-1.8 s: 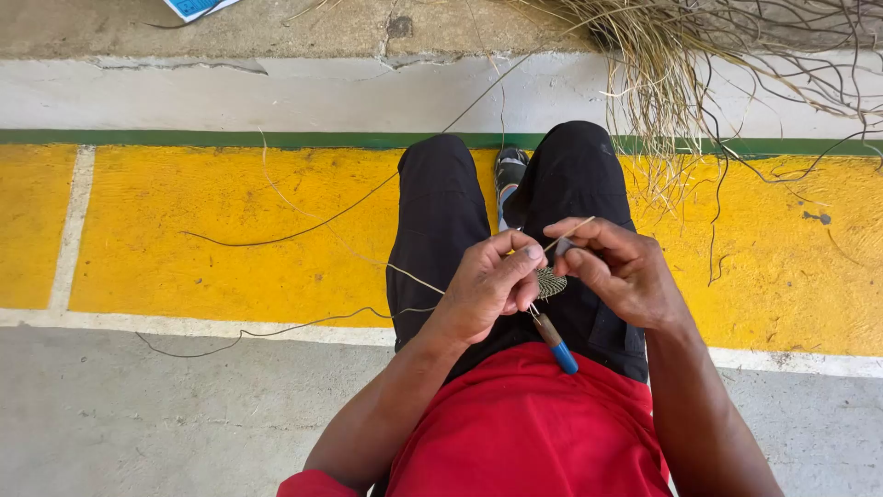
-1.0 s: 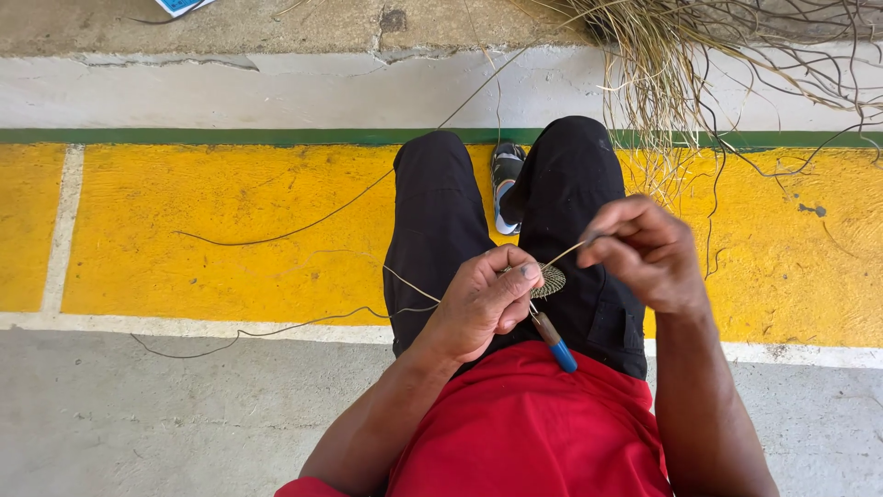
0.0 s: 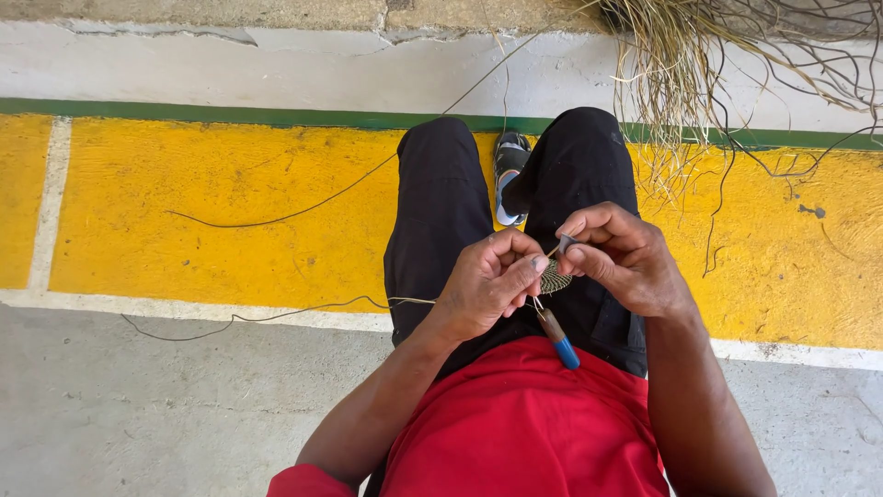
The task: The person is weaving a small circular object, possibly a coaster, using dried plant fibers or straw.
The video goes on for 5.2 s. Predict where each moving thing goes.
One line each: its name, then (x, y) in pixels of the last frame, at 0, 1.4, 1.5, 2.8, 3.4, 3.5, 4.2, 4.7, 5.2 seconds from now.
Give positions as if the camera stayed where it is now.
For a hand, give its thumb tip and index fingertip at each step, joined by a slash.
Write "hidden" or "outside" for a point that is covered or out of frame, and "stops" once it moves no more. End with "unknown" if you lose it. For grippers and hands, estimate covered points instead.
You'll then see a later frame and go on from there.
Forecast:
round woven straw coaster: (552, 277) (552, 277) (552, 277) (552, 277) (552, 277) (552, 277) (552, 277) (527, 322) (566, 336)
blue-handled awl: (557, 338) (557, 338) (557, 338) (557, 338) (557, 338) (557, 338) (557, 338) (557, 338) (570, 385)
small knife: (566, 244) (550, 250) (548, 246) (559, 236) (526, 71) (494, 49) hidden hidden hidden
pale straw strand: (549, 254) (528, 248) (527, 247) (396, 253) (389, 287) (385, 285) (392, 268) (568, 284) (426, 279)
left hand: (541, 260)/(542, 266) (527, 246)/(520, 243) (527, 246)/(521, 241) (481, 219)/(477, 214) (479, 241)/(474, 242) (477, 242)/(472, 243) (494, 249)/(483, 240) (519, 352)/(513, 326) (522, 327)/(525, 312)
right hand: (575, 253)/(568, 233) (548, 249)/(543, 231) (547, 245)/(545, 234) (551, 226)/(539, 203) (531, 75)/(534, 71) (504, 44)/(504, 51) (509, 230)/(510, 243) (611, 304)/(603, 299) (576, 352)/(569, 353)

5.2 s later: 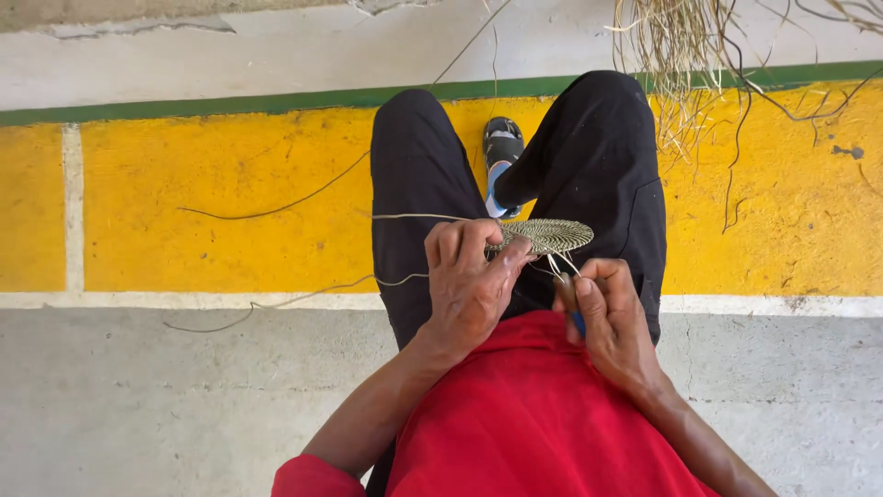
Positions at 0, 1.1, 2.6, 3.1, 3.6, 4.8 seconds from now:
round woven straw coaster: (546, 236) (537, 248) (529, 270) (543, 271) (551, 266) (547, 251)
pale straw strand: (428, 217) (613, 170) (564, 311) (641, 362) (655, 341) (608, 379)
left hand: (526, 257)/(527, 240) (530, 229)/(530, 224) (514, 282)/(509, 262) (526, 273)/(526, 256) (531, 265)/(539, 255) (538, 232)/(550, 226)
right hand: (584, 281)/(578, 283) (565, 256)/(575, 255) (548, 290)/(551, 272) (559, 278)/(566, 257) (564, 236)/(560, 235) (828, 146)/(804, 145)

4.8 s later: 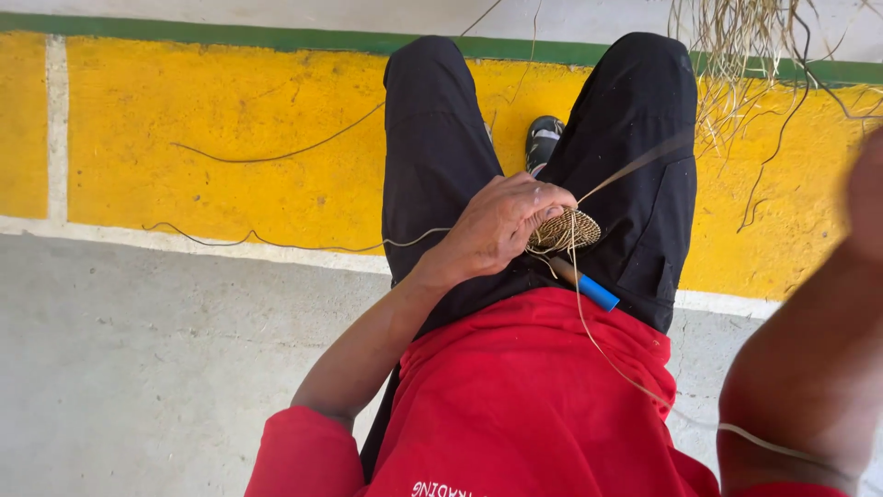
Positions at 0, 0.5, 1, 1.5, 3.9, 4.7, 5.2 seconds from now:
pale straw strand: (614, 367) (623, 364) (632, 368) (653, 378) (600, 344) (580, 179) (581, 187)
left hand: (559, 209)/(571, 205) (553, 212)/(571, 200) (555, 218)/(576, 202) (550, 218)/(564, 210) (548, 236)/(577, 221) (550, 236)/(576, 224) (552, 229)/(577, 220)
right hand: outside/(862, 139) (573, 232)/(582, 228) (570, 225)/(582, 215) (584, 205)/(585, 183) (840, 212)/(835, 201) (615, 124)/(607, 123) (656, 112)/(618, 126)

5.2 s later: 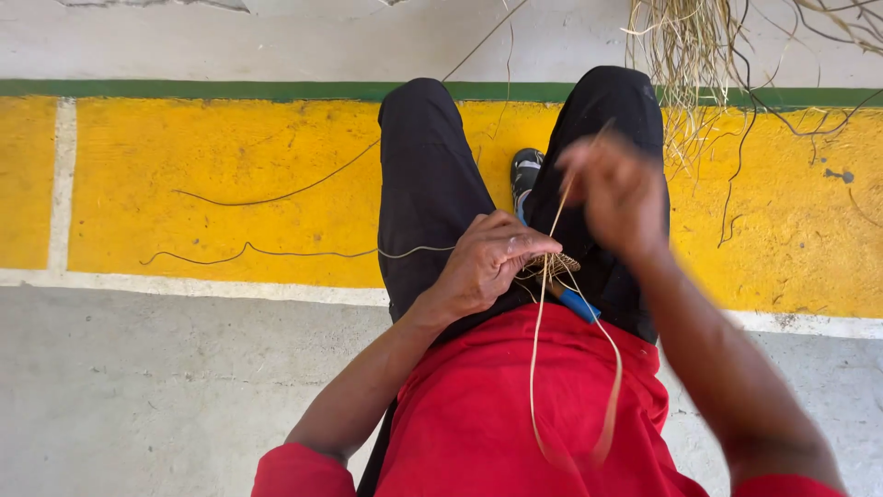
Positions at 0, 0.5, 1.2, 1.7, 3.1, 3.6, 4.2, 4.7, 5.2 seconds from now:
round woven straw coaster: (555, 262) (549, 255) (549, 251) (551, 251) (552, 248) (544, 255) (548, 246) (546, 239) (550, 238)
pale straw strand: (557, 214) (573, 178) (625, 279) (567, 150) (603, 178) (600, 306) (724, 227) (682, 230) (613, 245)
left hand: (533, 255)/(555, 245) (529, 243)/(557, 230) (542, 233)/(556, 225) (538, 230)/(550, 228) (537, 221)/(552, 219) (552, 236)/(549, 235) (538, 202)/(541, 219) (533, 224)/(546, 208) (539, 223)/(552, 206)
right hand: (618, 143)/(586, 156) outside/(759, 3) (574, 202)/(568, 199) (591, 112)/(576, 127) outside/(838, 135) (571, 238)/(564, 220) outside (580, 234)/(591, 227) (570, 227)/(577, 226)

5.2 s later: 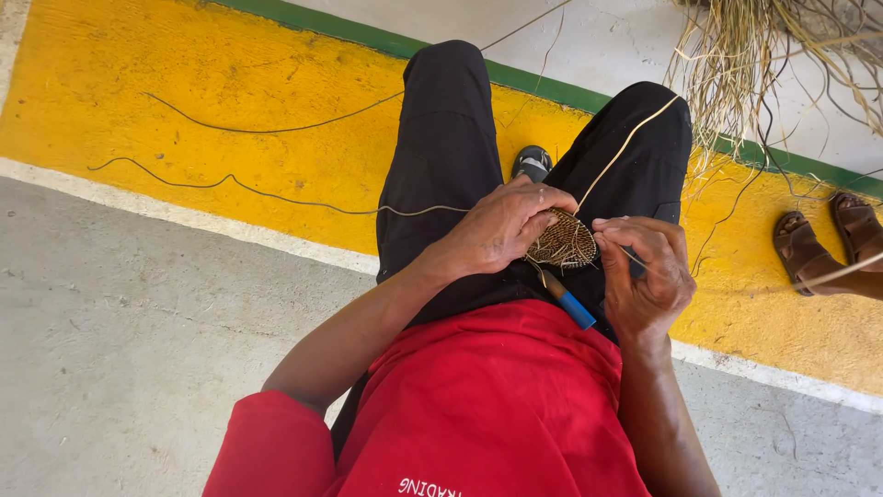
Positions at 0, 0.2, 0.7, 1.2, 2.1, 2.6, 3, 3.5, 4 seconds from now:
round woven straw coaster: (561, 239) (560, 241) (554, 255) (543, 288) (540, 276) (518, 272) (527, 264) (555, 273) (557, 265)
pale straw strand: (635, 258) (720, 256) (645, 267) (554, 389) (573, 395) (569, 407) (578, 389) (669, 251) (652, 227)
left hand: (554, 222)/(571, 208) (554, 223)/(573, 208) (548, 248)/(573, 226) (523, 289)/(559, 276) (528, 287)/(542, 252) (509, 279)/(479, 285) (536, 283)/(510, 281) (564, 265)/(575, 250) (548, 251)/(557, 239)
right hand: (594, 232)/(606, 232) (587, 231)/(598, 232) (571, 259)/(580, 249) (547, 286)/(540, 275) (550, 305)/(560, 287) (542, 306)/(553, 288) (547, 295)/(560, 279) (568, 278)/(568, 267) (569, 236)/(571, 219)

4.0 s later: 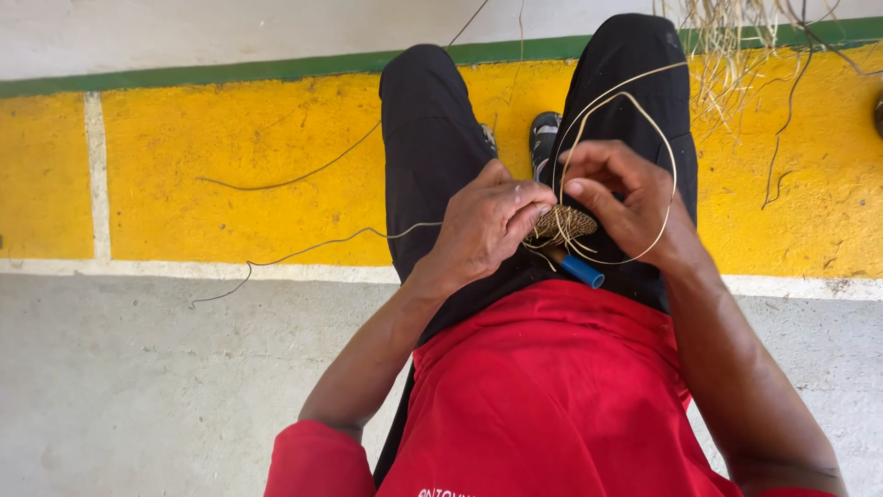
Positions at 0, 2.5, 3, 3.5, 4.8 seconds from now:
round woven straw coaster: (561, 222) (562, 218) (563, 227) (569, 216) (569, 242)
pale straw strand: (665, 149) hidden (596, 105) (623, 195) (637, 165)
left hand: (547, 211)/(553, 196) (551, 192)/(561, 185) (567, 201)/(562, 194) (567, 172)/(565, 181) (552, 223)/(575, 201)

